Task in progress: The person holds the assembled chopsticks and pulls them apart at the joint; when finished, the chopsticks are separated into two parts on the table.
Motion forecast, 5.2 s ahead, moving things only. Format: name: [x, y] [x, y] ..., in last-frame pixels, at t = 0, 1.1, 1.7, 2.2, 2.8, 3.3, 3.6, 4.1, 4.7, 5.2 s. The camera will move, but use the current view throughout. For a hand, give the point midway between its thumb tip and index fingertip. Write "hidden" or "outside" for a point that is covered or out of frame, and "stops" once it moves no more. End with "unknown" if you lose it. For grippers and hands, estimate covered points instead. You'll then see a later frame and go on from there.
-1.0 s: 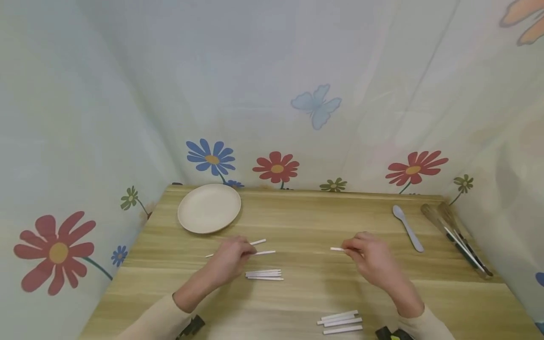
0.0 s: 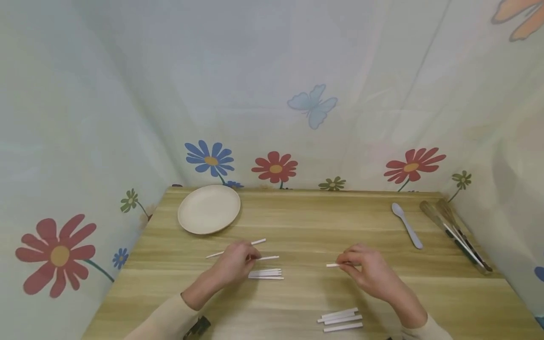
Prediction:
white chopstick handle half: [343, 265] [342, 281] [341, 287] [341, 291] [342, 291] [343, 295] [343, 296] [343, 300] [343, 304] [342, 304]
right hand: [330, 264] [329, 280] [328, 284] [327, 289] [329, 290] [329, 293] [329, 294] [328, 298] [328, 301] [328, 302]

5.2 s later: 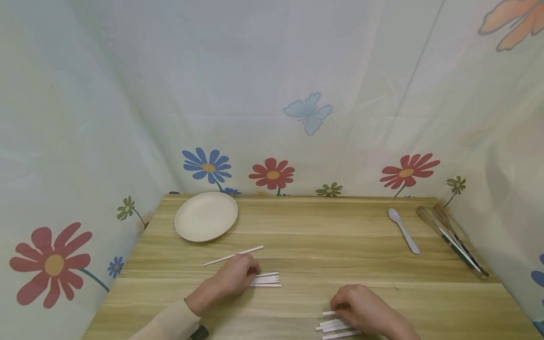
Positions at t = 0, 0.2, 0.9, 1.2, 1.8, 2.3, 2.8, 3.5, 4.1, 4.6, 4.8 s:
left hand: [251, 271] [251, 270] [243, 265] [237, 261] [228, 259] [227, 259] [224, 259] [221, 259] stops

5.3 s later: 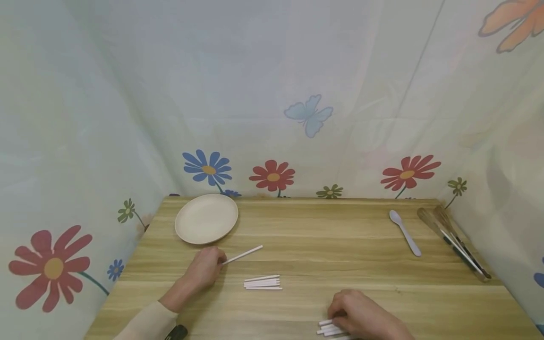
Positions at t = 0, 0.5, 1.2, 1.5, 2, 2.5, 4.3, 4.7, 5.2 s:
white chopstick tip half: [221, 264] [224, 263] [236, 259] [241, 260] [253, 264] [266, 269] [254, 264] [264, 268] [261, 269]
white chopstick handle half: [247, 253] [252, 252] [264, 251] [269, 252] [283, 259] [297, 266] [349, 263] [340, 271] [339, 276]
left hand: [221, 262] [224, 261] [233, 256] [237, 258] [249, 261] [261, 267] [250, 263] [260, 265] [256, 267]
right hand: [325, 319] [324, 318] [321, 302] [318, 292] [312, 281] [307, 273] [334, 260] [328, 269] [326, 274]

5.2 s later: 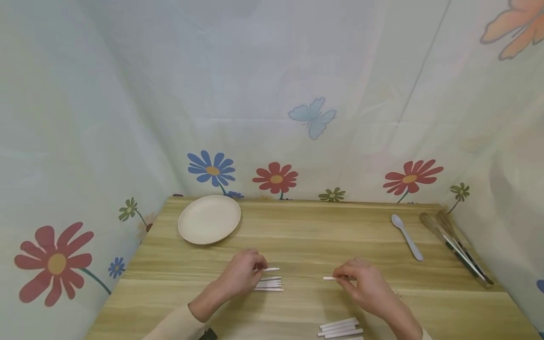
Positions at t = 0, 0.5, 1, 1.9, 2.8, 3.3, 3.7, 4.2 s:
white chopstick handle half: [341, 278] [340, 283] [340, 288] [340, 297] [340, 304] [341, 310] [341, 315] hidden
right hand: [328, 276] [327, 281] [327, 287] [326, 296] [327, 302] [327, 307] [328, 312] unknown

